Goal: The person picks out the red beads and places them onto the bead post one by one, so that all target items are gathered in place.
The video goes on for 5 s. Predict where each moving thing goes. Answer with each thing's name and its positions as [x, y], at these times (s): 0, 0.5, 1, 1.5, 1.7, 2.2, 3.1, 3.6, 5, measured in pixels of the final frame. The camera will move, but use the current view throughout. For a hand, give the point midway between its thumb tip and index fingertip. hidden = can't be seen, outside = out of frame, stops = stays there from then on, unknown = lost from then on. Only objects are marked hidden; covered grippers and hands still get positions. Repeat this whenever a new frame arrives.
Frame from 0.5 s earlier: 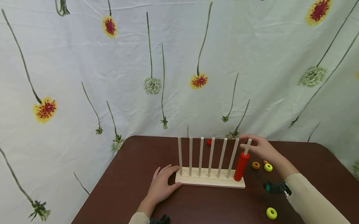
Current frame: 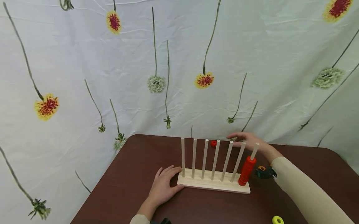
red bead: [214, 143] [214, 143] [215, 145] [222, 149] [224, 146] [237, 135] [260, 134] [260, 139] [254, 155]
right hand: [222, 141] [211, 144] [208, 145] [214, 148] [215, 146] [227, 134] [248, 132] [248, 137] [243, 152]

